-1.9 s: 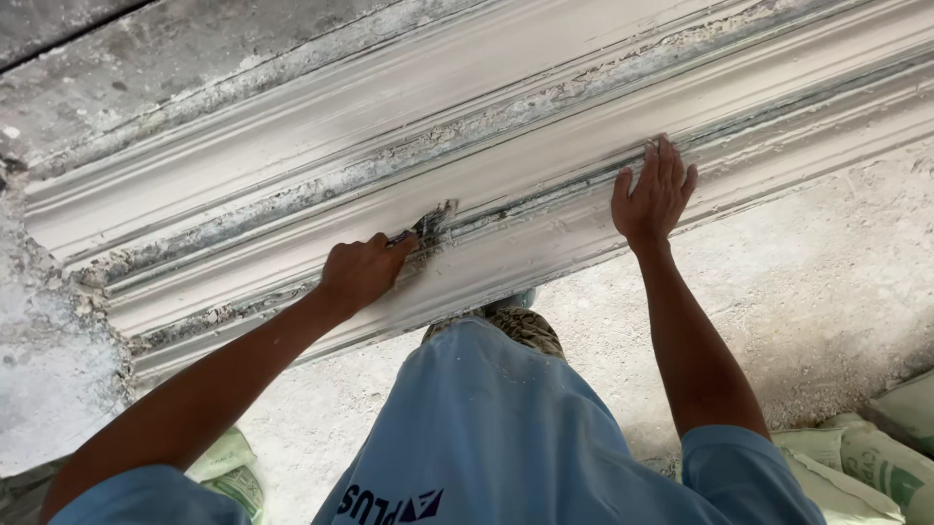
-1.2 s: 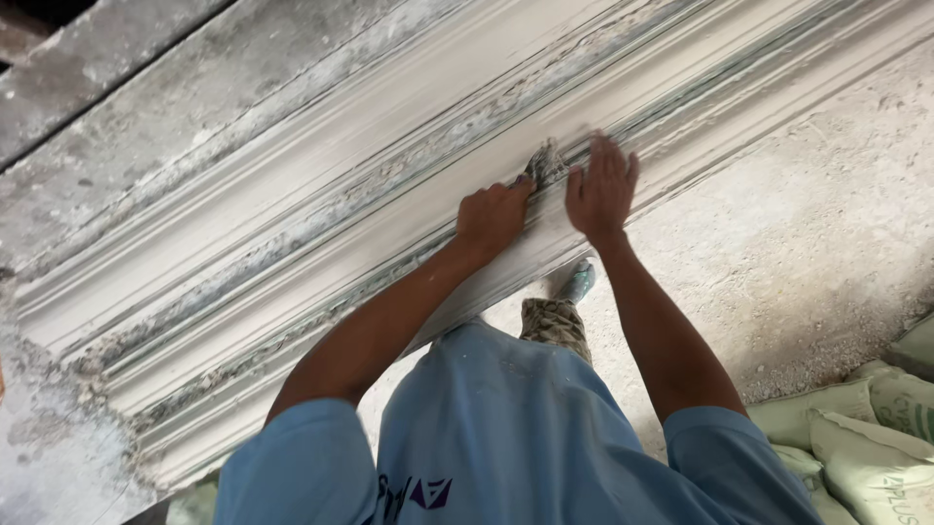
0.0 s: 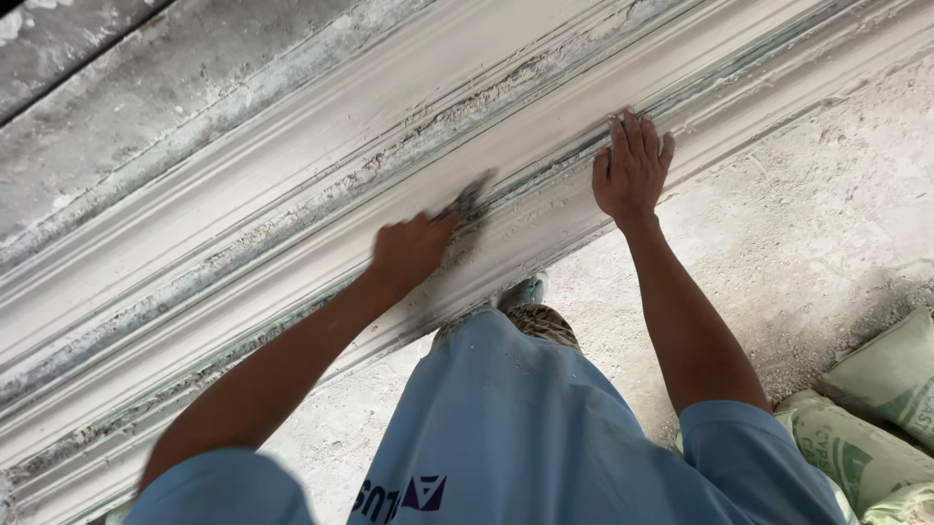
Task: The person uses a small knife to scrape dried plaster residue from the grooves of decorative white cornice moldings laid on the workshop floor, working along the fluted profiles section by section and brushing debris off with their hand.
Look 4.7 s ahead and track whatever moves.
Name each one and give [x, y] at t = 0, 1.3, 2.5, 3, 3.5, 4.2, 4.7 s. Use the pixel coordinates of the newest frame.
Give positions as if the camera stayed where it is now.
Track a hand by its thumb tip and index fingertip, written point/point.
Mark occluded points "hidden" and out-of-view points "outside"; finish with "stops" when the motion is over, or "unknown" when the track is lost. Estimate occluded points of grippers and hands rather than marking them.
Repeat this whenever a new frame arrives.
small scraper knife with purple handle: [460, 206] [515, 170] [672, 96] [707, 63] [700, 70] [760, 38] [791, 26]
left hand: [442, 236]/[455, 215] [509, 196]/[517, 178] [654, 127]/[662, 110] [687, 99]/[694, 81] [701, 90]/[702, 78] [748, 69]/[765, 50] [785, 61]/[792, 37]
right hand: [603, 146]/[613, 114] [769, 36]/[799, 0] [777, 62]/[797, 24] outside outside outside outside

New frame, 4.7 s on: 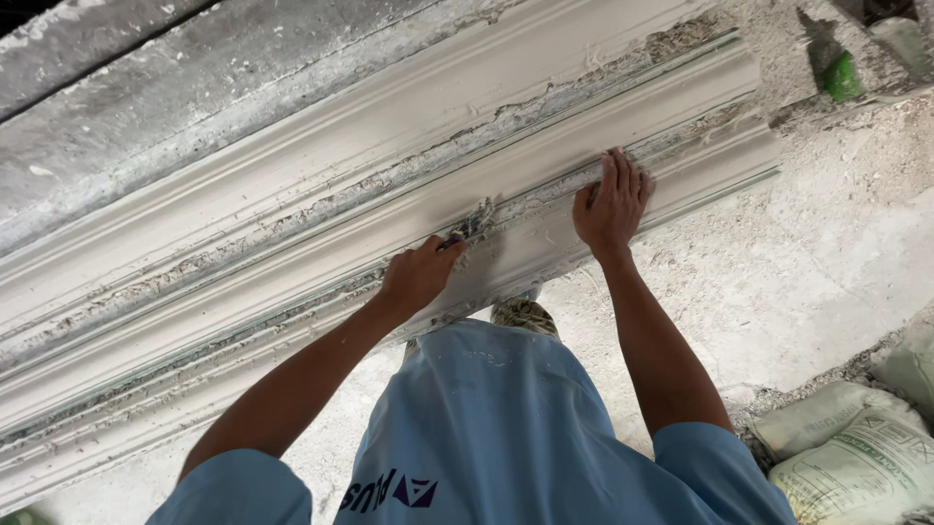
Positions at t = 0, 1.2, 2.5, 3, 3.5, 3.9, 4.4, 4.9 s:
small scraper knife with purple handle: [461, 233] [296, 409] [195, 507] outside outside outside outside outside
left hand: [453, 263]/[465, 241] [300, 403]/[300, 406] [198, 508]/[200, 499] outside outside outside outside outside
right hand: [593, 182]/[607, 153] [374, 304]/[392, 303] [175, 451]/[194, 442] outside outside outside outside outside

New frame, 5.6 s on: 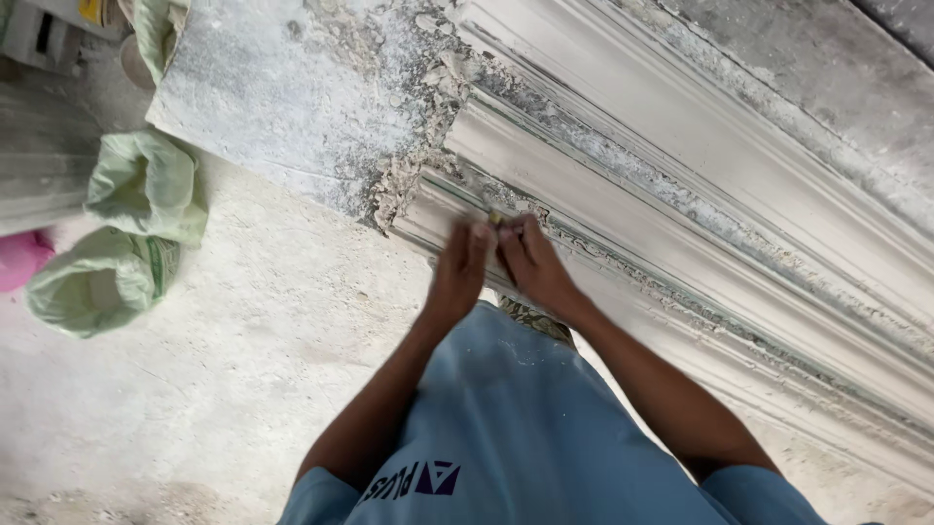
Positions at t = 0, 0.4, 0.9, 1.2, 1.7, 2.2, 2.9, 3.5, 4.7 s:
small scraper knife with purple handle: [496, 223] [455, 202] [460, 202] [534, 235] [610, 285] [641, 301] [803, 387] [875, 428] outside
left hand: [480, 234]/[490, 230] [455, 229]/[447, 222] [407, 193]/[454, 189] [500, 232]/[525, 220] [588, 282]/[605, 278] [624, 298]/[635, 295] [788, 377]/[798, 376] [861, 417]/[874, 415] outside
right hand: [502, 236]/[505, 237] [546, 304]/[545, 291] [631, 335]/[693, 341] [631, 337]/[696, 347] [636, 345]/[700, 358] [631, 341]/[704, 356] [731, 402]/[782, 417] [752, 408]/[790, 419] [911, 495]/outside

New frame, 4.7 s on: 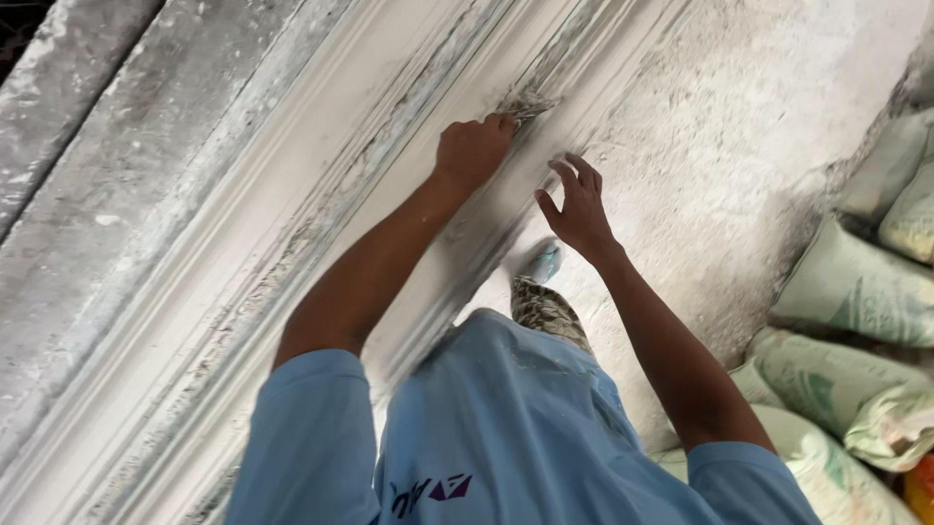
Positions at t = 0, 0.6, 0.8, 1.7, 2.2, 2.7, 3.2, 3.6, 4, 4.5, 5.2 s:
small scraper knife with purple handle: [514, 115] [531, 86] [545, 69] outside outside outside outside outside [537, 139] [501, 371] [427, 506]
left hand: [501, 134]/[506, 116] [508, 114]/[516, 86] [520, 101]/[522, 78] [598, 24]/outside outside outside outside outside [565, 144]/[532, 147] [527, 359]/[500, 378] [442, 491]/[432, 503]
right hand: [538, 192]/[552, 158] [551, 142]/[586, 95] [572, 129]/[591, 101] [653, 35]/outside outside outside outside outside outside [489, 267]/[485, 262] [374, 463]/[365, 460]

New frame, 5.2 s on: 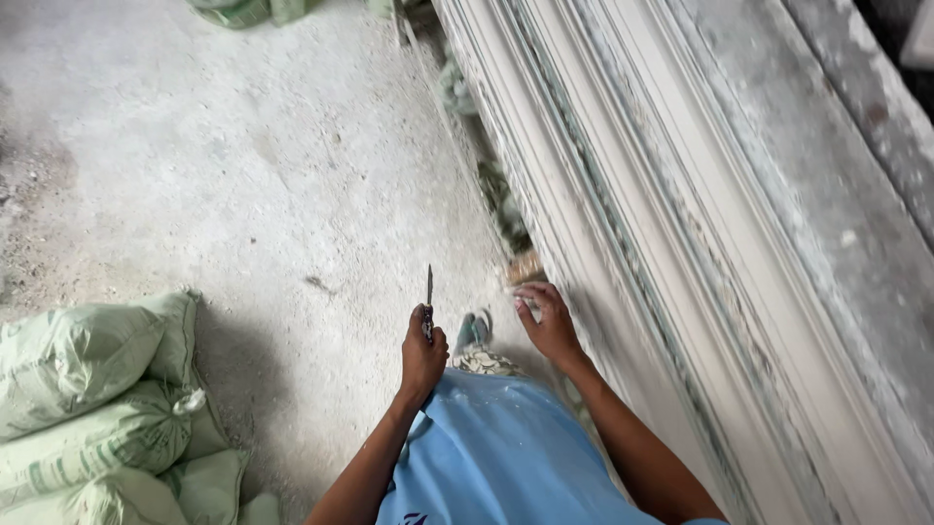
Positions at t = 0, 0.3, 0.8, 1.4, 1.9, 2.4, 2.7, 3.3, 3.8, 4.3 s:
small scraper knife with purple handle: [429, 305] [433, 210] [449, 17] outside outside outside [405, 52] [405, 37] outside [448, 9]
left hand: [438, 329]/[424, 307] [442, 234]/[428, 212] [455, 46]/[445, 13] [464, 18]/outside outside outside [419, 50]/[416, 54] [397, 44]/[401, 39] outside outside/[435, 6]
right hand: [517, 303]/[518, 293] [502, 212]/[503, 199] [490, 74]/[498, 51] [475, 40]/[483, 16] [476, 56]/[485, 36] [473, 42]/[482, 23] [485, 63]/[495, 46] [502, 143]/[511, 130] [512, 186]/[548, 191] [494, 194]/[538, 197]

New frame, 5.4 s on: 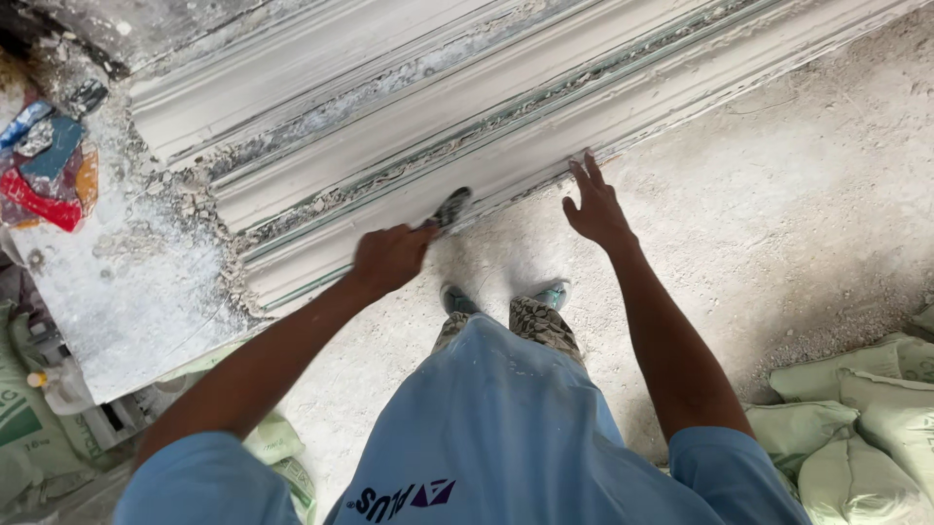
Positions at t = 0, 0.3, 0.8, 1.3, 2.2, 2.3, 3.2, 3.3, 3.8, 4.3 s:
small scraper knife with purple handle: [441, 219] [475, 202] [549, 163] [629, 125] [685, 102] [759, 71] [777, 55] [740, 72] [834, 37] [859, 39]
left hand: [430, 243]/[440, 229] [463, 226]/[474, 214] [535, 188]/[544, 177] [621, 144]/[631, 135] [672, 130]/[675, 118] [741, 103]/[748, 92] [765, 82]/[768, 73] [730, 98]/[733, 87] [819, 68]/[821, 55] [848, 74]/[853, 61]
right hand: [560, 195]/[568, 148] [565, 196]/[573, 155] [586, 203]/[593, 178] [657, 202]/[660, 182] [754, 148]/[760, 129] [777, 123]/[784, 102] [916, 15]/outside outside [920, 13]/outside outside

